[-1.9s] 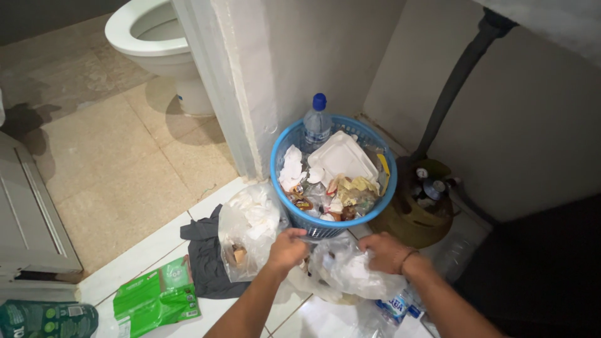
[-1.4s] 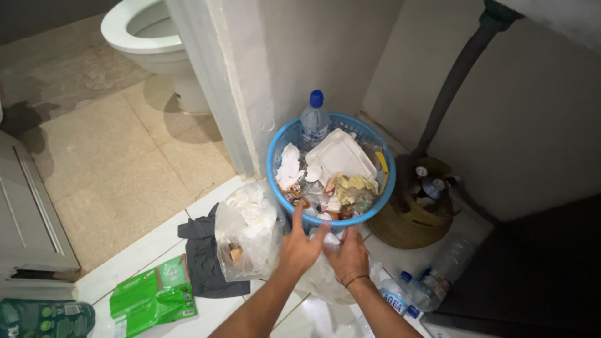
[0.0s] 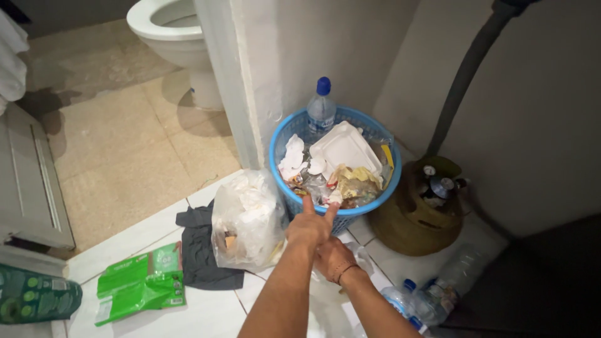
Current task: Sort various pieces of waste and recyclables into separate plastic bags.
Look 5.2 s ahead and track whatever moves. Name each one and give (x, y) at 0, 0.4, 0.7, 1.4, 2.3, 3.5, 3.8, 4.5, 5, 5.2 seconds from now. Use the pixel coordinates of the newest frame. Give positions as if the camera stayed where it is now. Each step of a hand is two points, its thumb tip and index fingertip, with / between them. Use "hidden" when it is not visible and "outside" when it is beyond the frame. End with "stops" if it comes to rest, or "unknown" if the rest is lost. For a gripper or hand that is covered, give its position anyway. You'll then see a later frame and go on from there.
translucent plastic bag with brown paper and a black cup: (333, 277) (313, 259) (310, 263) (332, 271) (319, 270) (317, 270) (327, 264) (326, 262) (332, 260) (333, 259)
left hand: (337, 204)/(301, 195) (343, 204)/(312, 193) (342, 205)/(313, 196) (340, 200)/(304, 190) (305, 226)/(281, 208) (306, 227)/(312, 212) (310, 224)/(316, 211) (291, 218)/(293, 217) (340, 292)/(341, 268) (345, 283)/(337, 265)
right hand: (309, 253)/(313, 250) (306, 248)/(309, 232) (306, 250)/(310, 231) (309, 248)/(322, 225) (319, 263)/(327, 235) (316, 271)/(306, 262) (314, 270)/(314, 272) (399, 237)/(395, 238) (375, 231)/(373, 221) (370, 233)/(368, 223)

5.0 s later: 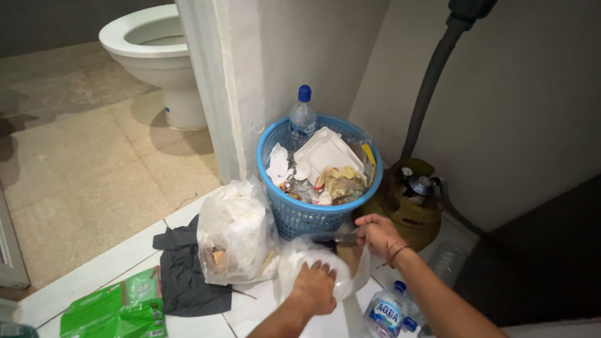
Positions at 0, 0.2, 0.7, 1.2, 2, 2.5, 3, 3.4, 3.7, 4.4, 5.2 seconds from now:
translucent plastic bag with brown paper and a black cup: (321, 268) (322, 267) (322, 269) (315, 273) (317, 283) stops
crumpled white tissues: (278, 164) (278, 164) (278, 164) (278, 164) (278, 164) (278, 164) (278, 164) (278, 164) (278, 164) (275, 167) (295, 153)
left hand: (332, 299)/(330, 275) (335, 290)/(326, 274) (314, 311)/(325, 277) (261, 262)/(265, 259) (280, 263)/(287, 264) (279, 243)/(296, 225) (298, 216)/(301, 201) (294, 219)/(289, 205) (318, 227)/(306, 203) (317, 228)/(304, 206) (320, 228)/(306, 209)
right hand: (360, 234)/(357, 225) (355, 236)/(352, 227) (367, 239)/(362, 227) (374, 231)/(367, 223) (363, 248)/(362, 237) (371, 231)/(367, 229) (363, 186)/(366, 180) (334, 178)/(335, 171) (313, 176)/(308, 170) (288, 169)/(289, 164) (296, 160)/(299, 153)

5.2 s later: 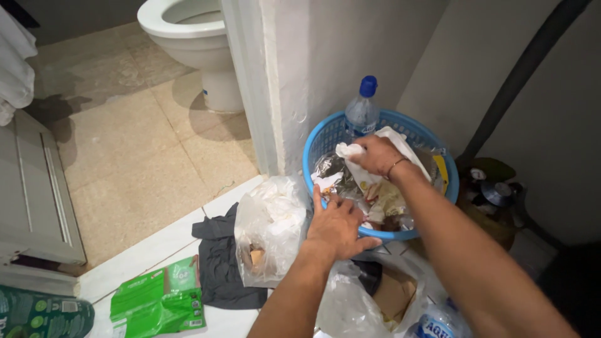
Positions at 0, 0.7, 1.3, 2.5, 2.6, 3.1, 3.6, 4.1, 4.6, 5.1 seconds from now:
translucent plastic bag with brown paper and a black cup: (366, 300) (366, 300) (366, 300) (360, 303) (363, 299) (366, 293) (361, 304) (379, 296) stops
crumpled white tissues: (348, 151) (323, 184) (399, 153) (362, 279) (360, 279) (365, 264) (353, 271) (374, 274) stops
white foam food container: (387, 158) (387, 158) (387, 158) (387, 158) (387, 158) (387, 158) (387, 158) (387, 158) (387, 158) (378, 149)
left hand: (377, 243)/(359, 217) (370, 243)/(354, 214) (380, 242)/(362, 216) (336, 265)/(328, 263) (339, 265)/(331, 263) (349, 272)/(350, 265) (344, 265)/(333, 263) (335, 250)/(329, 215) (361, 247)/(351, 201) (353, 252)/(349, 204)
right hand: (348, 158)/(351, 149) (325, 198)/(321, 176) (395, 166)/(402, 154) (373, 290)/(362, 272) (368, 290)/(357, 272) (354, 300)/(355, 291) (360, 289)/(348, 265) (382, 267)/(379, 260) (430, 155)/(429, 148) (400, 155)/(409, 136)

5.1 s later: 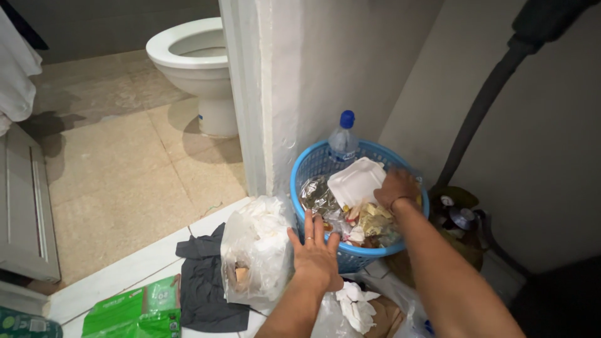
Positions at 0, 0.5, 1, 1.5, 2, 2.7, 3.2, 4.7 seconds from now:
translucent plastic bag with brown paper and a black cup: (362, 310) (362, 310) (362, 310) (362, 332) (349, 334) (346, 330) (353, 318) (356, 319)
white foam food container: (359, 183) (351, 193) (411, 155) (441, 204) (372, 302) (356, 298) (344, 303) (348, 302)
left hand: (333, 281)/(330, 234) (333, 280)/(330, 233) (337, 281)/(331, 233) (339, 310)/(313, 287) (322, 284)/(320, 289) (324, 276)/(326, 277) (329, 284)/(331, 287) (327, 297)/(327, 282)
right hand: (380, 189)/(388, 171) (373, 200)/(378, 183) (429, 164)/(448, 149) (447, 221)/(450, 204) (392, 299)/(388, 274) (387, 308)/(379, 284) (347, 321)/(335, 290) (333, 320)/(334, 310)

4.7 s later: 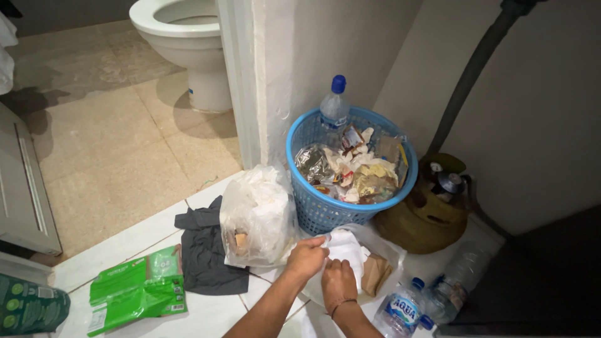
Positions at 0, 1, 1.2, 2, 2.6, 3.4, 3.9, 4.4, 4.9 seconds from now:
translucent plastic bag with brown paper and a black cup: (352, 268) (356, 270) (356, 273) (334, 266) (336, 267) (350, 265) (338, 280) (332, 281) (333, 277)
white foam food container: (345, 253) (350, 251) (349, 253) (352, 253) (350, 252) (357, 280) stops
left hand: (325, 250)/(325, 238) (335, 255)/(334, 245) (336, 257)/(337, 244) (364, 285)/(362, 269) (360, 285)/(352, 273) (329, 242)/(323, 244) (313, 252)/(313, 258) (299, 252)/(298, 251) (200, 220)/(212, 211)
right hand: (330, 272)/(331, 264) (336, 284)/(333, 273) (338, 282)/(334, 269) (383, 262)/(389, 265) (390, 241)/(391, 253) (388, 240)/(390, 245) (377, 254)/(379, 260) (334, 236)/(342, 234) (254, 171)/(241, 190)

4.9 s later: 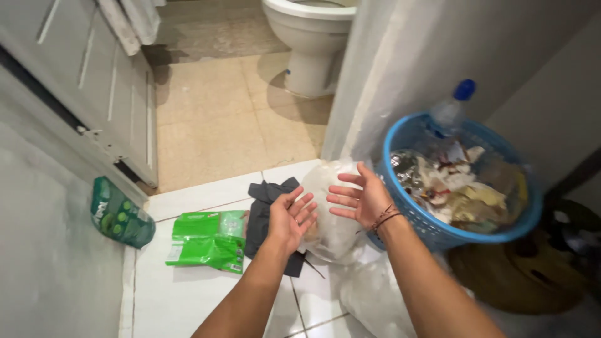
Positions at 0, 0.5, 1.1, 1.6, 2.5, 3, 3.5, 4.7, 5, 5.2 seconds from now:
translucent plastic bag with brown paper and a black cup: (376, 299) (376, 299) (376, 299) (376, 299) (376, 299) (376, 299) (376, 299) (390, 309) (395, 300) (400, 302)
green plastic wrapper: (208, 240) (207, 243) (198, 218) (273, 136) (427, 210) (455, 235) (455, 246) (400, 269) stops
left hand: (291, 194)/(301, 189) (230, 230)/(235, 231) (187, 233)/(180, 223) (234, 152)/(236, 140) (418, 210)/(423, 185) (449, 215)/(465, 227) (469, 214)/(483, 242) (381, 252)/(381, 257) (394, 262)/(392, 270) (389, 255)/(393, 259)
right hand: (360, 162)/(338, 177) (293, 166)/(280, 183) (272, 182)/(266, 200) (303, 162)/(314, 135) (465, 229)/(454, 206) (497, 274)/(486, 247) (484, 253)/(491, 222) (410, 273)/(417, 256) (402, 279)/(407, 266) (401, 275)/(401, 262)

